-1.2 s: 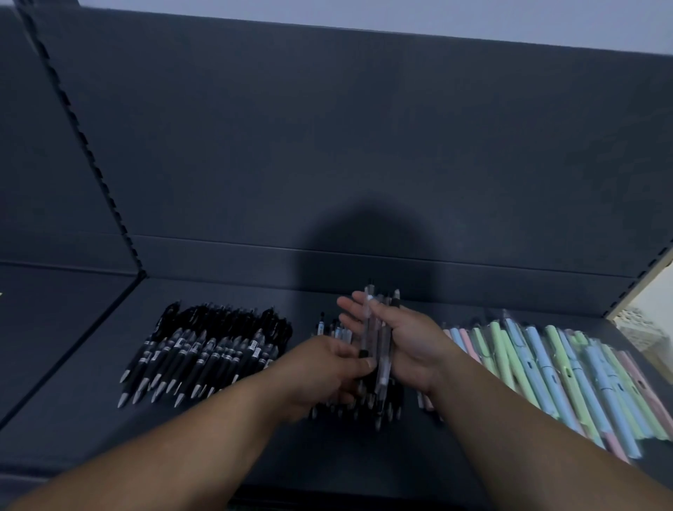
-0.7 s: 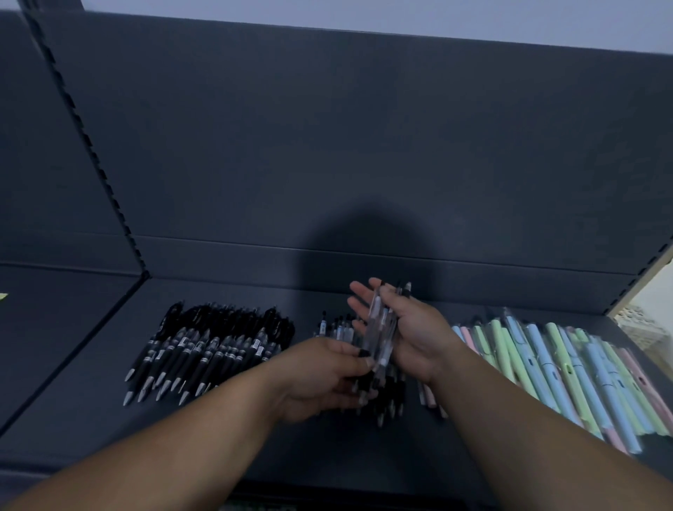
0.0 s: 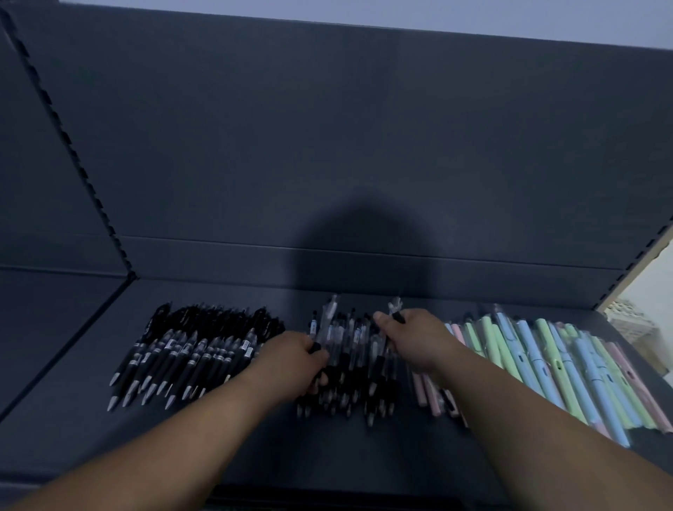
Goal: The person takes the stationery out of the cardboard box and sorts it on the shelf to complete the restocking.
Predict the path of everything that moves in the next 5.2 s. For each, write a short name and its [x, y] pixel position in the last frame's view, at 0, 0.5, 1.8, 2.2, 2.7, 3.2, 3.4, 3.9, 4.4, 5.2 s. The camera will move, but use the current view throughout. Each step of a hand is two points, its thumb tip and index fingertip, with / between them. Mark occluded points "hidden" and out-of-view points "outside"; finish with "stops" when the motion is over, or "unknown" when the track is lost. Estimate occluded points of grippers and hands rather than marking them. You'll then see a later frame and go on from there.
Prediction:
clear gel pens with black grips: [324, 332] [325, 346] [333, 342] hidden hidden hidden hidden hidden hidden hidden
clear gel pen with black grip: [395, 314] [385, 329] [376, 347] hidden hidden hidden hidden hidden hidden hidden
pile of pastel pens: [542, 371] [542, 371] [542, 371] [542, 371] [542, 371] [556, 372] [562, 372] [583, 371] [552, 372] [554, 371]
left hand: [324, 350]/[323, 367] [332, 350]/[311, 360] [342, 339]/[328, 323] [341, 341]/[330, 321] [366, 394]/[351, 328] [440, 360]/[425, 312] [460, 358]/[436, 317] [556, 397]/[504, 322] [585, 433]/[581, 352] [541, 414]/[455, 314]
right hand: [373, 308]/[386, 332] [366, 337]/[376, 342] [363, 345]/[364, 335] [351, 381]/[355, 356] [359, 428]/[354, 324] [451, 373]/[458, 315] [480, 371]/[467, 328] [550, 351]/[554, 321] [569, 353]/[555, 324] [487, 318]/[484, 290]

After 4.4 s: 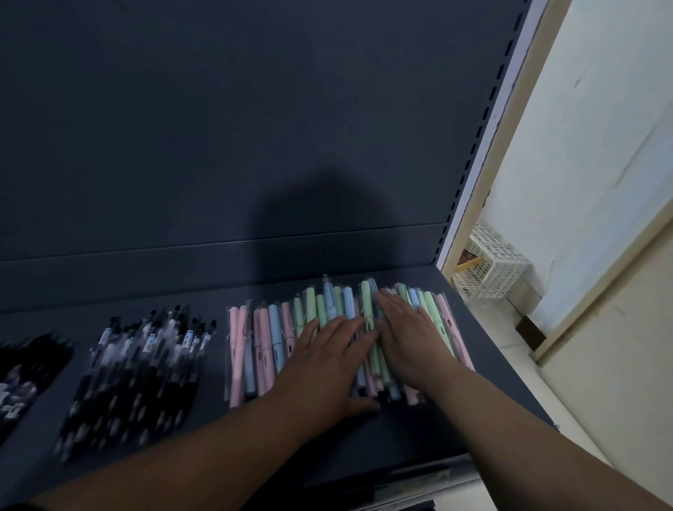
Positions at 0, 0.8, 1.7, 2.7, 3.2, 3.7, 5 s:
pile of pastel pens: [342, 342] [333, 343] [340, 339] [327, 343] [290, 343] stops
left hand: [382, 394]/[379, 314] [309, 394]/[261, 299] [278, 364]/[236, 309] [221, 347]/[221, 307] outside outside [35, 489]/[40, 370]
right hand: [381, 315]/[375, 288] [298, 296]/[305, 266] [264, 317]/[264, 288] [234, 300]/[226, 280] outside outside [116, 332]/[129, 311]

